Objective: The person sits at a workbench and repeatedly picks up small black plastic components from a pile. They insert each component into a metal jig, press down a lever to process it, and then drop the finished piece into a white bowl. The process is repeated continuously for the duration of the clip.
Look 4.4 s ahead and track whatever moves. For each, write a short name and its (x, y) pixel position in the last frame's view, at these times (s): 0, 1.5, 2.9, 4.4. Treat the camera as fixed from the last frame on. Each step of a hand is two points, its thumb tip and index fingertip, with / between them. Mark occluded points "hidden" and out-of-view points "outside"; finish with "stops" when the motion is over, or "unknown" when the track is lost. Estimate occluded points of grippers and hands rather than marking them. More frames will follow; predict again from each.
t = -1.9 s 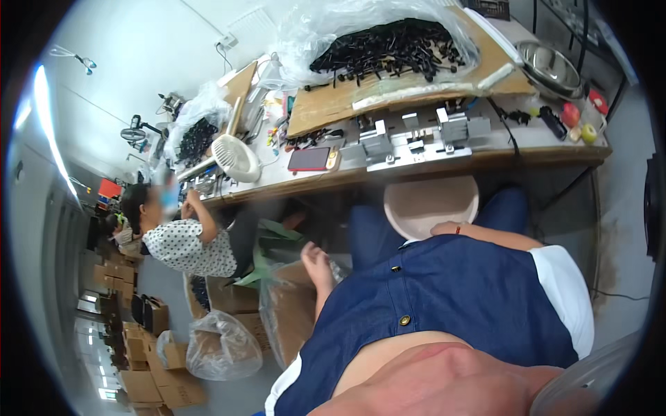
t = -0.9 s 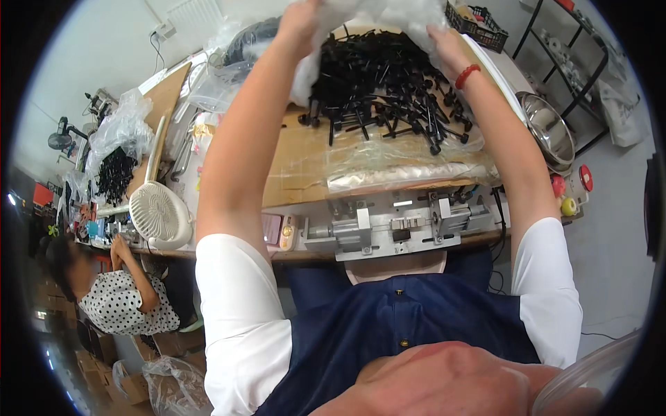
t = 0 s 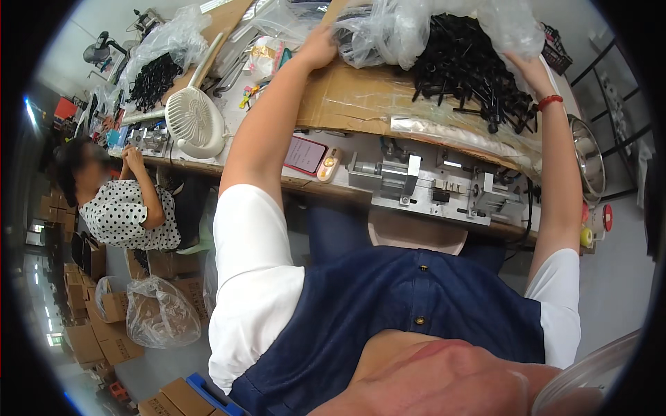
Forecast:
large clear plastic bag: (401, 31) (425, 26) (407, 12) (484, 20)
left hand: (337, 42)/(335, 28) (353, 72)/(355, 64) (409, 21)/(399, 8) outside
right hand: (511, 47)/(517, 41) (420, 43)/(418, 26) (502, 32)/(502, 25) (421, 65)/(417, 40)

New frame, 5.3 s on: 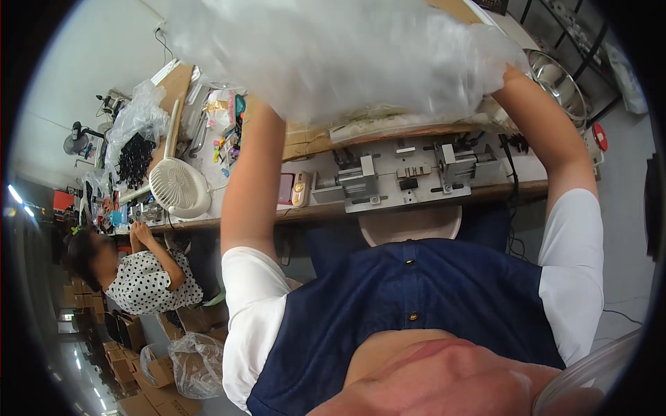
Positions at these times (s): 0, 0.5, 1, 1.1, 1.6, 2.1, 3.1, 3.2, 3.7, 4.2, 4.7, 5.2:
large clear plastic bag: (349, 57) (361, 21) (373, 22) (357, 15) (299, 36) (280, 103) stops
pile of black plastic components: (394, 52) (396, 59) (396, 59) (396, 59) (396, 59) (394, 52) (413, 68) (416, 75) (395, 101) stops
black plastic stem component: hidden hidden hidden hidden hidden hidden hidden hidden (413, 171) (405, 162) (424, 225) (424, 225)
black plastic stem component: hidden hidden hidden hidden hidden hidden hidden hidden hidden (345, 124) (401, 177) (403, 160)
left hand: (315, 56)/(309, 39) (303, 42)/(294, 37) (293, 18)/(299, 23) (272, 17)/(273, 23) (315, 22)/outside (354, 28)/(359, 13) (355, 70)/(365, 53) (348, 75)/(357, 58) (340, 77)/(339, 67) (353, 129)/(350, 112) (404, 202)/(405, 189) (410, 192)/(413, 180)
right hand: (418, 71)/(398, 62) (467, 35)/(455, 26) (420, 2)/outside (391, 9)/outside outside (397, 43)/(400, 32) (450, 22)/(452, 22) (448, 32)/(445, 34) (423, 197)/(419, 186) (418, 194)/(412, 184) (466, 83)/(471, 78) (457, 134)/(455, 119)

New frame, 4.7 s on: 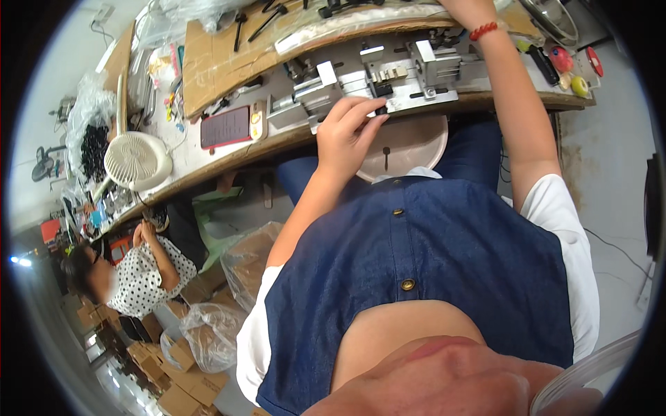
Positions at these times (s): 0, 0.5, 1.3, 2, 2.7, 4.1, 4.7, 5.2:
black plastic stem component: (373, 88) (373, 71) hidden hidden hidden hidden hidden hidden
black plastic stem component: hidden (436, 21) (375, 71) hidden hidden hidden hidden hidden
black plastic stem component: hidden hidden hidden (371, 70) (388, 86) hidden hidden hidden
black plastic stem component: hidden hidden hidden hidden (414, 49) (380, 72) hidden hidden
black plastic stem component: hidden hidden hidden hidden hidden (303, 10) (383, 79) (380, 71)
left hand: (381, 117)/(380, 101) (386, 106)/(387, 92) (313, 16)/(325, 9) (378, 95)/(377, 81) (385, 93)/(389, 74) (303, 27)/(300, 12) (394, 110)/(393, 97) (396, 108)/(396, 86)
right hand: outside (437, 30)/(432, 15) (397, 106)/(387, 96) outside (435, 67)/(426, 52) (396, 105)/(391, 95) outside (439, 53)/(428, 41)

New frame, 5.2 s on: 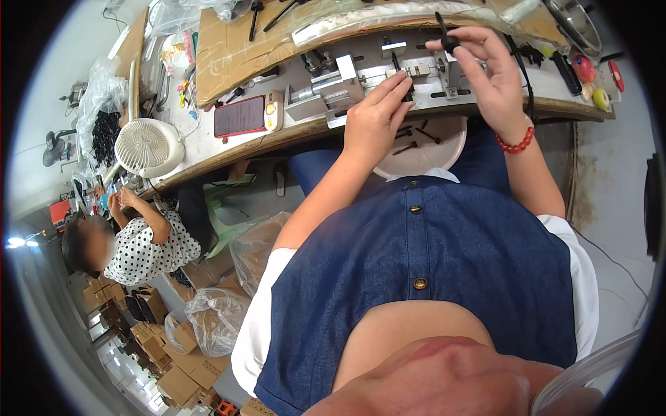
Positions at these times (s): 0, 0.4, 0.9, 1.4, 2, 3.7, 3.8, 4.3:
black plastic stem component: (445, 34) (406, 73) (401, 89) hidden hidden hidden hidden hidden
black plastic stem component: hidden hidden (319, 14) (400, 69) (413, 134) hidden hidden hidden
black plastic stem component: (254, 20) (254, 20) (254, 20) (254, 20) (254, 29) (406, 84) (407, 103) hidden
black plastic stem component: hidden hidden hidden hidden hidden (426, 35) (422, 71) (397, 67)
left hand: (411, 103)/(412, 81) (317, 1)/outside (329, 24)/(320, 9) (412, 104)/(414, 90) (252, 24)/(259, 12) (402, 86)/(407, 66) (359, 24)/(368, 9) outside
right hand: (457, 50)/(446, 37) (424, 108)/(414, 96) (414, 54)/(413, 40) outside (421, 110)/(414, 99) (440, 53)/(436, 38) (432, 95)/(429, 82) (416, 104)/(409, 94)

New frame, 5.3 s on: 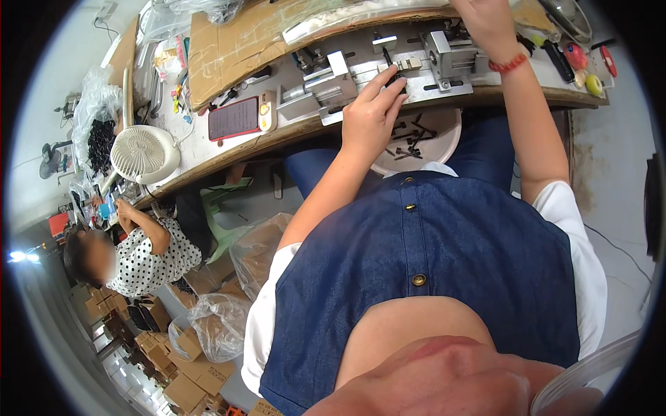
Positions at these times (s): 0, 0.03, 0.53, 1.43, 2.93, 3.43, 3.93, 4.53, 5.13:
black plastic stem component: hidden hidden hidden (356, 41) (384, 92) hidden hidden hidden hidden
black plastic stem component: hidden hidden hidden hidden hidden (376, 5) (390, 61) hidden hidden
black plastic stem component: hidden hidden hidden hidden hidden hidden hidden (396, 68) (395, 94)
left hand: (405, 96)/(405, 80) (404, 97)/(404, 79) outside (357, 60)/(353, 41) (403, 2)/outside (384, 18)/(382, 8) (401, 97)/(405, 81) outside (359, 47)/(356, 24)
right hand: outside outside (412, 98)/(405, 87) (404, 96)/(402, 85) (416, 98)/(412, 86) (408, 78)/(405, 63) outside (414, 99)/(408, 88) (414, 12)/(413, 1)

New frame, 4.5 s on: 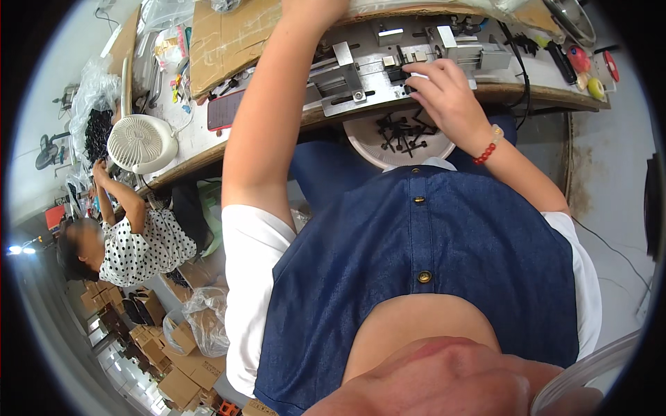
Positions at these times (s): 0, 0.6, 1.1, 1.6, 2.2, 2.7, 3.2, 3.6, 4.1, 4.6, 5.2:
black plastic stem component: (402, 60) (400, 86) hidden hidden hidden hidden hidden hidden hidden hidden hidden
black plastic stem component: hidden (354, 6) (395, 55) (398, 82) hidden hidden hidden hidden hidden hidden hidden
black plastic stem component: hidden hidden hidden (414, 60) (399, 62) hidden hidden hidden hidden hidden hidden
black plastic stem component: hidden hidden hidden hidden (352, 2) (398, 62) (400, 69) hidden hidden hidden hidden
black plastic stem component: hidden hidden hidden hidden hidden hidden (423, 14) (397, 60) (397, 80) hidden hidden
black plastic stem component: hidden hidden hidden hidden hidden hidden hidden hidden outside (397, 63) (395, 52)
left hand: outside (365, 38)/(363, 16) (412, 90)/(406, 78) outside (358, 13)/outside (409, 94)/(410, 79) (405, 80)/(403, 53) outside outside (402, 93)/(406, 76) (406, 91)/(408, 70)
right hand: (418, 93)/(412, 81) (421, 7)/outside outside (426, 84)/(421, 70) (407, 68)/(405, 54) outside (428, 42)/(427, 24) (412, 92)/(405, 82) (413, 12)/outside outside outside

